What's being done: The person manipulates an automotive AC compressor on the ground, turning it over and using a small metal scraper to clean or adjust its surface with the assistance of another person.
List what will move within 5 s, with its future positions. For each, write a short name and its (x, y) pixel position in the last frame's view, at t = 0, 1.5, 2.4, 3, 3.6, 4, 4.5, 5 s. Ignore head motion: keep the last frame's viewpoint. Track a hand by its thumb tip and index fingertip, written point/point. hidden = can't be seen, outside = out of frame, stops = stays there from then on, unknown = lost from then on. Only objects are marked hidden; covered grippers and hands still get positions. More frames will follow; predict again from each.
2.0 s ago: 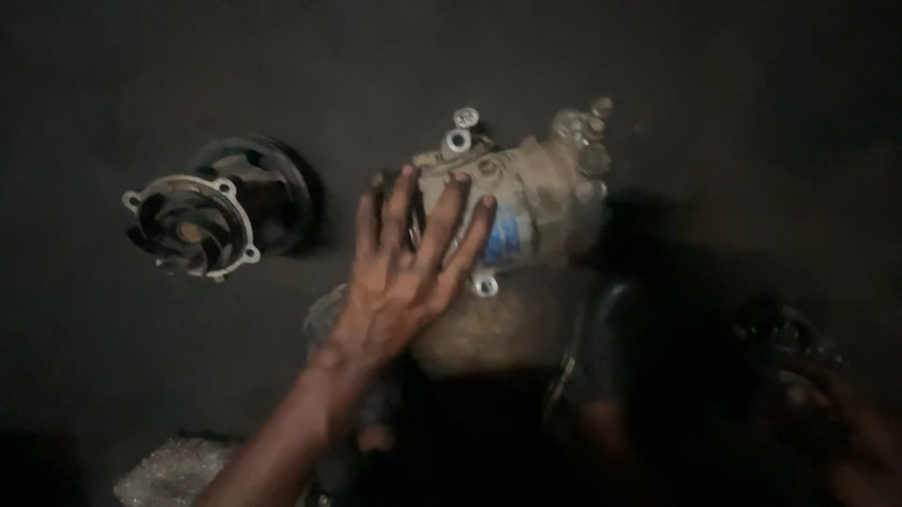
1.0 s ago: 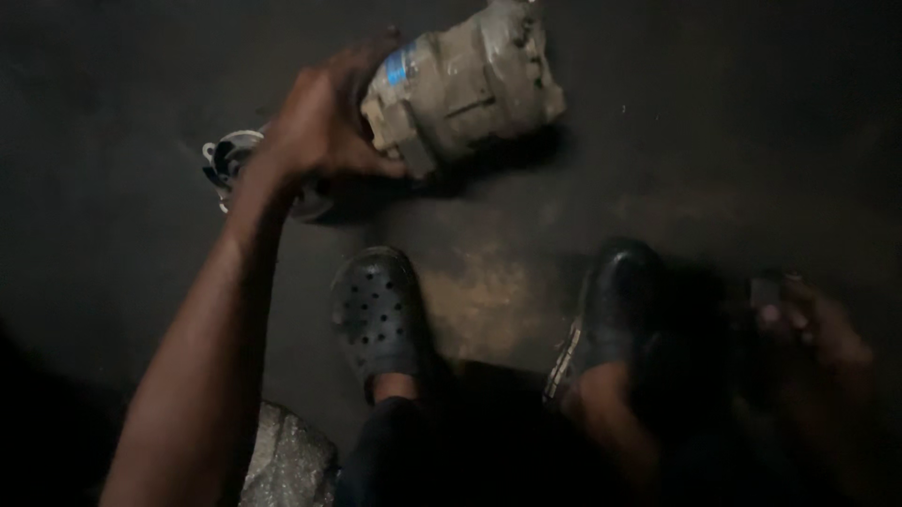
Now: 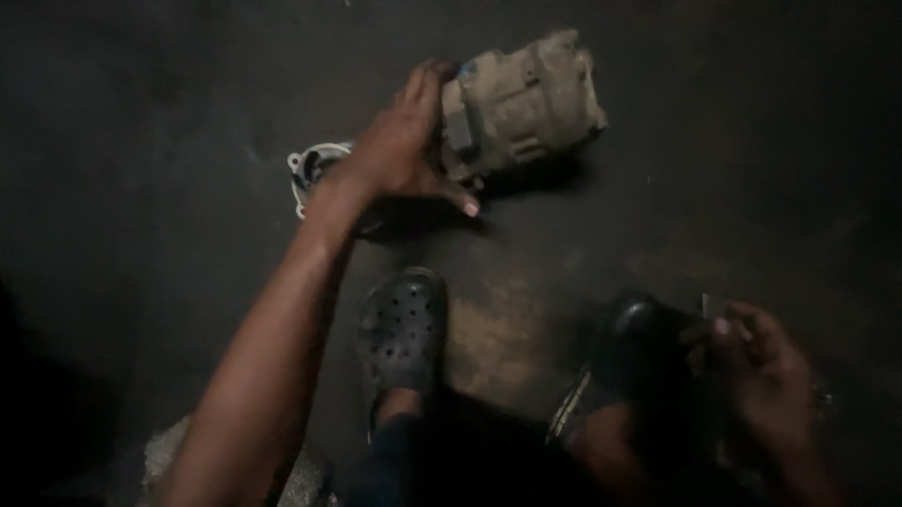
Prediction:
grimy metal AC compressor with blue label: (505, 113) (528, 109) stops
small flat metal scraper: (713, 310) (593, 129) (569, 153) (597, 136) (606, 141) (575, 145) (558, 146) (563, 140)
left hand: (468, 204)/(449, 61) (507, 197)/(475, 66) (505, 191)/(480, 67) (514, 192)/(480, 69) (510, 189)/(477, 69) (495, 179)/(481, 68) (508, 186)/(476, 67) (485, 173)/(474, 70)
right hand: (721, 320)/(712, 313) (574, 143)/(587, 136) (574, 164)/(585, 139) (575, 149)/(587, 121) (599, 156)/(604, 131) (587, 161)/(586, 129) (556, 164)/(556, 134) (559, 160)/(560, 130)

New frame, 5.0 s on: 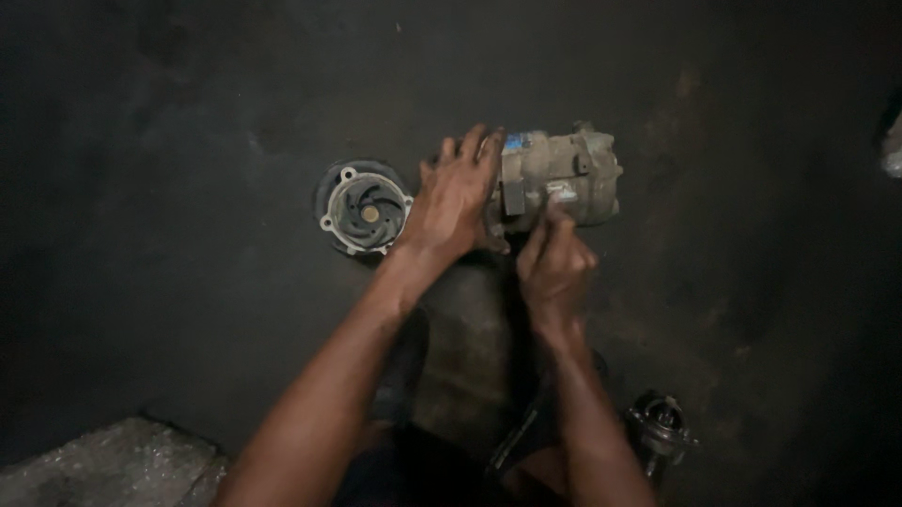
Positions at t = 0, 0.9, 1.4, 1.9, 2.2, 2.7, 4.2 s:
grimy metal AC compressor with blue label: (533, 182) (537, 182) (544, 192) (543, 198) (543, 200) (541, 204) (544, 207)
small flat metal scraper: (547, 207) (578, 180) (552, 208) (545, 227) (560, 234) (551, 242) (550, 244)
left hand: (477, 218)/(498, 129) (486, 229)/(508, 131) (498, 241)/(515, 143) (496, 247)/(514, 147) (489, 244)/(515, 151) (494, 242)/(514, 157) (495, 235)/(518, 160)
right hand: (538, 222)/(547, 198) (559, 196)/(560, 183) (558, 216)/(562, 206) (555, 244)/(564, 210) (555, 244)/(563, 220) (553, 253)/(560, 242) (554, 253)/(567, 238)

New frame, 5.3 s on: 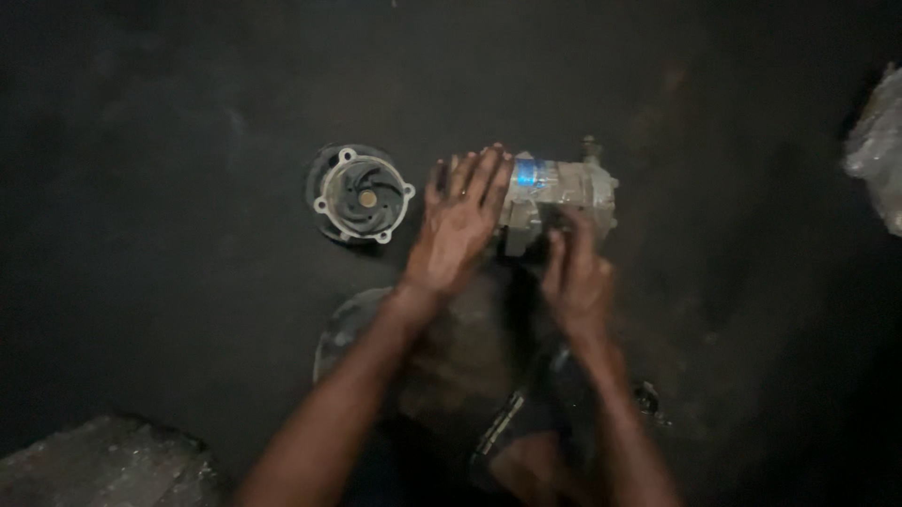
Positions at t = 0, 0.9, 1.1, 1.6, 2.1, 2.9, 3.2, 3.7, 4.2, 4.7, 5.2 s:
grimy metal AC compressor with blue label: (531, 201) (505, 214) (506, 218) (521, 201) (524, 197) (508, 207) (507, 209) (511, 207) stops
small flat metal scraper: (557, 218) hidden hidden (551, 173) (549, 158) (542, 190) (541, 192) (540, 174) (540, 208) (535, 190) (550, 232)
left hand: (479, 230)/(503, 153) (441, 253)/(472, 174) (436, 251)/(480, 166) (455, 179)/(515, 133) (474, 167)/(529, 138) (482, 171)/(526, 151) (475, 166)/(533, 150) (477, 164)/(538, 145) (484, 160)/(540, 146) (489, 161)/(542, 144) (496, 160)/(543, 143)
right hand: (557, 236)/(564, 213) (552, 198)/(506, 205) (534, 205)/(491, 197) (560, 169)/(536, 158) (574, 169)/(547, 157) (555, 192)/(543, 175) (548, 208)/(539, 177) (562, 196)/(547, 174) (553, 210)/(542, 190) (548, 208)/(542, 187) (563, 236)/(545, 215)

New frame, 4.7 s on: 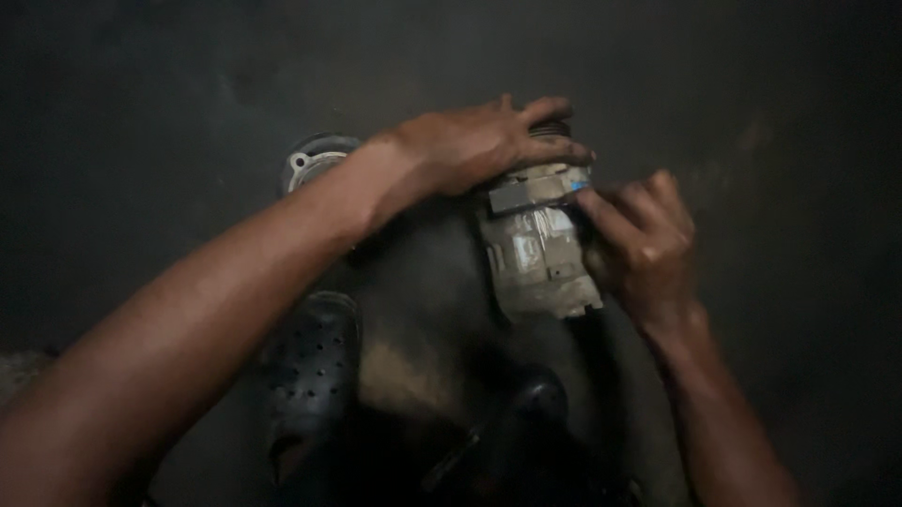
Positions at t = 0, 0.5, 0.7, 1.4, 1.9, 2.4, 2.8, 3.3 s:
grimy metal AC compressor with blue label: (540, 223) (544, 223) (546, 221) (549, 223) (552, 221) (547, 226) (538, 230) (524, 236)
small flat metal scraper: (575, 210) (581, 266) (572, 251) (589, 270) (594, 244) (593, 253) (583, 254) (581, 294)
left hand: (525, 162)/(596, 154) (534, 163)/(598, 154) (526, 163)/(597, 155) (537, 163)/(602, 155) (540, 162)/(607, 153) (512, 170)/(596, 159) (507, 167)/(586, 160) (486, 190)/(567, 183)
right hand: (587, 236)/(584, 208) (596, 275)/(579, 243) (595, 273)/(585, 247) (601, 286)/(590, 250) (605, 275)/(606, 235) (609, 276)/(600, 244) (608, 274)/(597, 245) (597, 293)/(592, 274)

